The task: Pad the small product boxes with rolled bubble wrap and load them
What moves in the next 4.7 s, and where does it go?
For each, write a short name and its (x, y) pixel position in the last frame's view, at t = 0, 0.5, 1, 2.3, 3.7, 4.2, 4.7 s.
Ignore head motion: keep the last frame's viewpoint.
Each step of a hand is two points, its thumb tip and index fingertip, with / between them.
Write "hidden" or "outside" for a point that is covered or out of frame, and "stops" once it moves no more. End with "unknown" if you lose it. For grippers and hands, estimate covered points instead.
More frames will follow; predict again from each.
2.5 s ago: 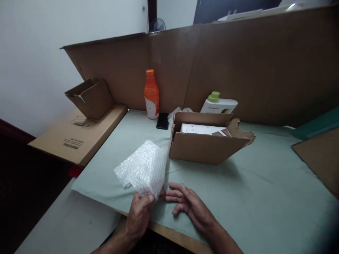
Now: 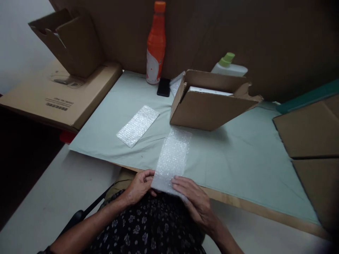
bubble wrap strip: (172, 161) (172, 174) (171, 174) (173, 156) (168, 155) (198, 152) (209, 78)
bubble wrap strip: (172, 161) (175, 177) (174, 176) (176, 155) (169, 154) (201, 150) (210, 76)
left hand: (162, 180)/(162, 178) (158, 191)/(157, 167) (157, 198)/(166, 183) (166, 175)/(172, 164) (168, 156)/(164, 144) (180, 145)/(184, 123) (192, 105)/(191, 87)
right hand: (184, 195)/(172, 186) (182, 212)/(179, 194) (178, 195)/(169, 184) (182, 173)/(176, 168) (176, 157)/(173, 150) (204, 155)/(198, 148) (214, 80)/(211, 77)

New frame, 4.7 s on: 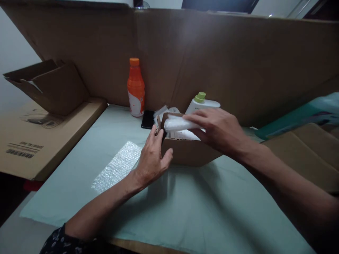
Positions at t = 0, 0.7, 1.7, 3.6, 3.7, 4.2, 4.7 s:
cardboard box with white product carton: (191, 145) (191, 145) (191, 145) (209, 170) (208, 170) (192, 171) (188, 174)
bubble wrap strip: (181, 124) (169, 131) (241, 190) stops
bubble wrap strip: (181, 124) (169, 131) (241, 190) stops
left hand: (169, 148)/(167, 131) (168, 154)/(160, 129) (165, 164)/(150, 139) (206, 243)/(216, 227) (176, 192)/(177, 178) (162, 172)/(157, 159) (152, 181)/(150, 172)
right hand: (185, 126)/(183, 122) (169, 132)/(160, 129) (238, 169)/(243, 157) (278, 176)/(257, 172) (272, 190)/(256, 183) (202, 193)/(215, 174) (202, 202)/(207, 183)

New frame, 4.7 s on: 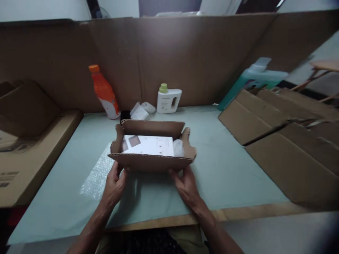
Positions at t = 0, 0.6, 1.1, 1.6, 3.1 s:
cardboard box with white product carton: (151, 148) (229, 131) (245, 123) (246, 122) (235, 120)
bubble wrap strip: (98, 173) (98, 173) (98, 173) (98, 173) (115, 161)
left hand: (130, 165)/(129, 160) (190, 131)/(194, 123) (218, 135)/(209, 120) unknown
right hand: (171, 168)/(175, 154) (228, 154)/(239, 145) (227, 152)/(242, 143) (229, 152)/(238, 143) (121, 152)/(123, 142)

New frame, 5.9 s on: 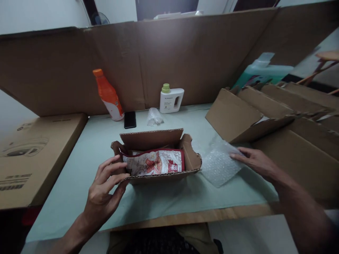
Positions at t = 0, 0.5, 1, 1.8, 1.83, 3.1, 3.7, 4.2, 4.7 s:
cardboard box with red and white pouch: (156, 159) (155, 161) (155, 145) (153, 127) stops
bubble wrap strip: (220, 162) (222, 163) (222, 163) (222, 163) (222, 163) (222, 163) (222, 163) (222, 163) (220, 175)
long bubble wrap strip: (217, 166) (209, 156) (209, 156) (195, 162) (193, 160) (170, 173) (158, 175) stops
left hand: (125, 179)/(132, 178) (133, 188)/(117, 172) (142, 167)/(135, 161) (153, 183)/(152, 177) (156, 185)/(155, 179) (144, 199)/(148, 196) (106, 194)/(105, 183) (132, 197)/(136, 187) (148, 196)/(151, 191)
right hand: (229, 154)/(229, 158) (195, 163)/(192, 156) (173, 163)/(172, 149) (202, 154)/(202, 156) (201, 155)/(200, 157) (193, 159)/(195, 158) (193, 175)/(196, 166) (193, 177)/(190, 173) (219, 179)/(215, 177)

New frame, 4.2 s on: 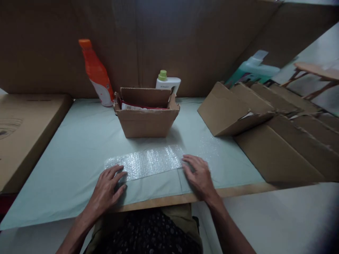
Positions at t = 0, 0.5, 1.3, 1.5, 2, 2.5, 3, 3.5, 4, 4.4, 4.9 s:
cardboard box with red and white pouch: (147, 114) (147, 114) (147, 114) (147, 114) (147, 114) (147, 114) (147, 114) (147, 105) (146, 107) stops
bubble wrap strip: (210, 152) (207, 162) (185, 175) (155, 166) (136, 164) (135, 166) (138, 165) (138, 165) (140, 169) (137, 176) (146, 184)
long bubble wrap strip: (146, 162) (147, 162) (147, 162) (147, 162) (147, 162) (147, 162) (147, 162) (147, 162) (146, 166) (138, 174) (145, 180)
left hand: (122, 182)/(127, 173) (140, 181)/(143, 176) (165, 185)/(161, 165) (128, 168)/(126, 151) (108, 171)/(106, 157) (107, 177)/(106, 160) (122, 145)/(116, 130) (130, 127)/(127, 114) (118, 165)/(114, 164) (121, 186)/(121, 176) (139, 213)/(141, 198)
right hand: (183, 164)/(179, 161) (206, 166)/(202, 164) (203, 167)/(206, 166) (177, 165)/(180, 156) (156, 162)/(158, 150) (152, 162)/(153, 150) (164, 138)/(169, 128) (158, 125)/(162, 119) (171, 152)/(173, 150) (155, 139)/(152, 138) (160, 172)/(149, 164)

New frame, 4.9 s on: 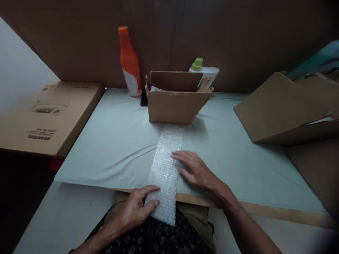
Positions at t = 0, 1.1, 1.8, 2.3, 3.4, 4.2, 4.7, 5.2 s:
bubble wrap strip: (165, 178) (169, 163) (169, 158) (166, 162) (168, 169) (233, 90) (170, 102) hidden
long bubble wrap strip: (166, 174) (168, 161) (168, 157) (166, 161) (168, 170) (232, 88) (169, 99) hidden
left hand: (156, 202)/(158, 189) (155, 176)/(155, 162) (159, 167)/(161, 155) (158, 177)/(162, 163) (167, 169)/(163, 157) (161, 110)/(168, 112) (160, 106)/(166, 109) (153, 108)/(138, 90)
right hand: (182, 169)/(171, 158) (178, 194)/(176, 181) (176, 180)/(174, 171) (172, 180)/(170, 171) (175, 174)/(175, 157) (239, 103)/(243, 93) (176, 104)/(173, 105) (220, 100)/(223, 95)

